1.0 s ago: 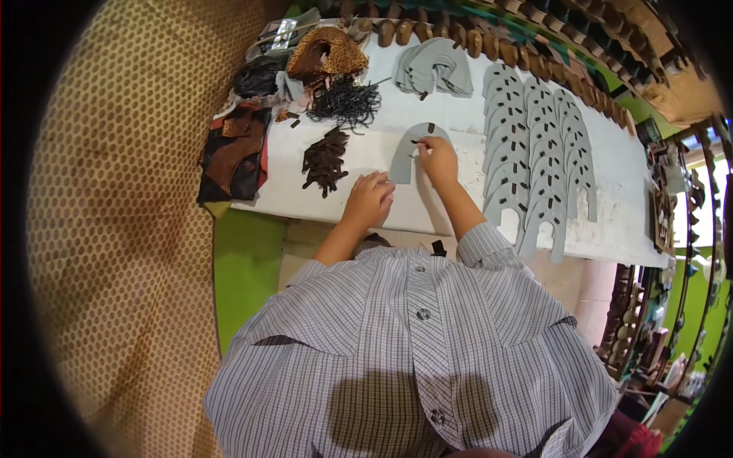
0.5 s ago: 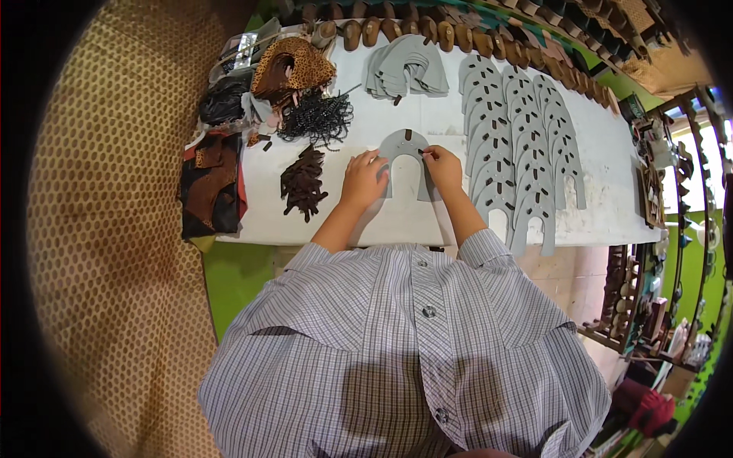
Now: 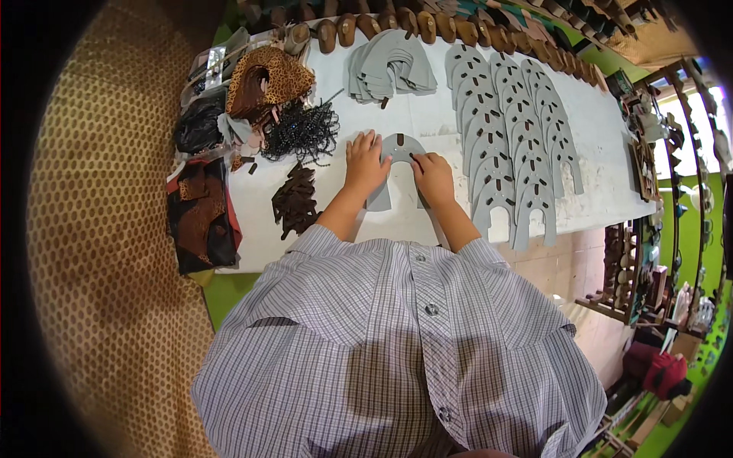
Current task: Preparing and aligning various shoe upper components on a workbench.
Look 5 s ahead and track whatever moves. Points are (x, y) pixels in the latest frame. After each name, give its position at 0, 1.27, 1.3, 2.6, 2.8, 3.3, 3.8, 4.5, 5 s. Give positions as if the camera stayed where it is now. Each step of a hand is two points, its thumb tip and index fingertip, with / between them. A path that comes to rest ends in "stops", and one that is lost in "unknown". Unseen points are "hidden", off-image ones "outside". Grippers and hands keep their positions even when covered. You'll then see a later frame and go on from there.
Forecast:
gray U-shaped shoe upper: (396, 145) (405, 146) (405, 145) (410, 148) (411, 149) (412, 151) (403, 147) stops
left hand: (387, 156)/(381, 138) (404, 157)/(396, 145) (404, 156)/(395, 145) (396, 148)/(401, 148) (399, 152)/(400, 152) (401, 154)/(397, 155) (394, 136)/(394, 139) (403, 146)/(391, 121) (394, 144)/(386, 130)

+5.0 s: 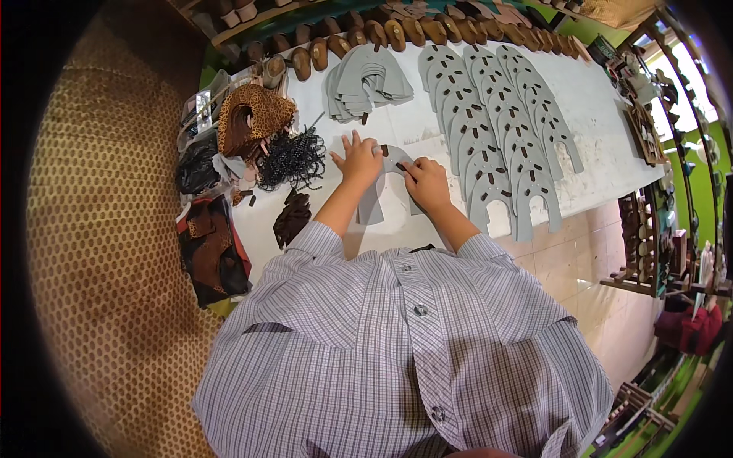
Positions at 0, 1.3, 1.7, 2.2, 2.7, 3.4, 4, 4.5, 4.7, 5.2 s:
gray U-shaped shoe upper: (389, 156) (376, 157) (379, 160) (379, 160) (379, 160) (381, 158) (377, 156) (377, 155) (377, 156) (374, 161)
small dark brown loop tab: (401, 167) (375, 173) hidden hidden hidden hidden hidden hidden hidden (396, 167)
small dark brown loop tab: hidden hidden hidden (314, 198) (369, 180) (377, 165) (374, 168) (375, 170) (376, 167) hidden
left hand: (382, 157)/(373, 144) (378, 222)/(369, 195) (351, 249)/(349, 236) (326, 229)/(320, 215) (364, 182)/(360, 179) (376, 169)/(371, 169) (376, 170)/(374, 168) (377, 171)/(375, 169) (376, 174)/(375, 170) (375, 182)/(376, 171)
right hand: (409, 174)/(405, 165) (378, 179)/(374, 170) (314, 205)/(315, 199) (313, 199)/(316, 195) (371, 184)/(371, 179) (394, 156)/(393, 140) (385, 165)/(389, 154) (383, 163)/(387, 154) (382, 164)/(386, 156) (377, 149)/(387, 155)

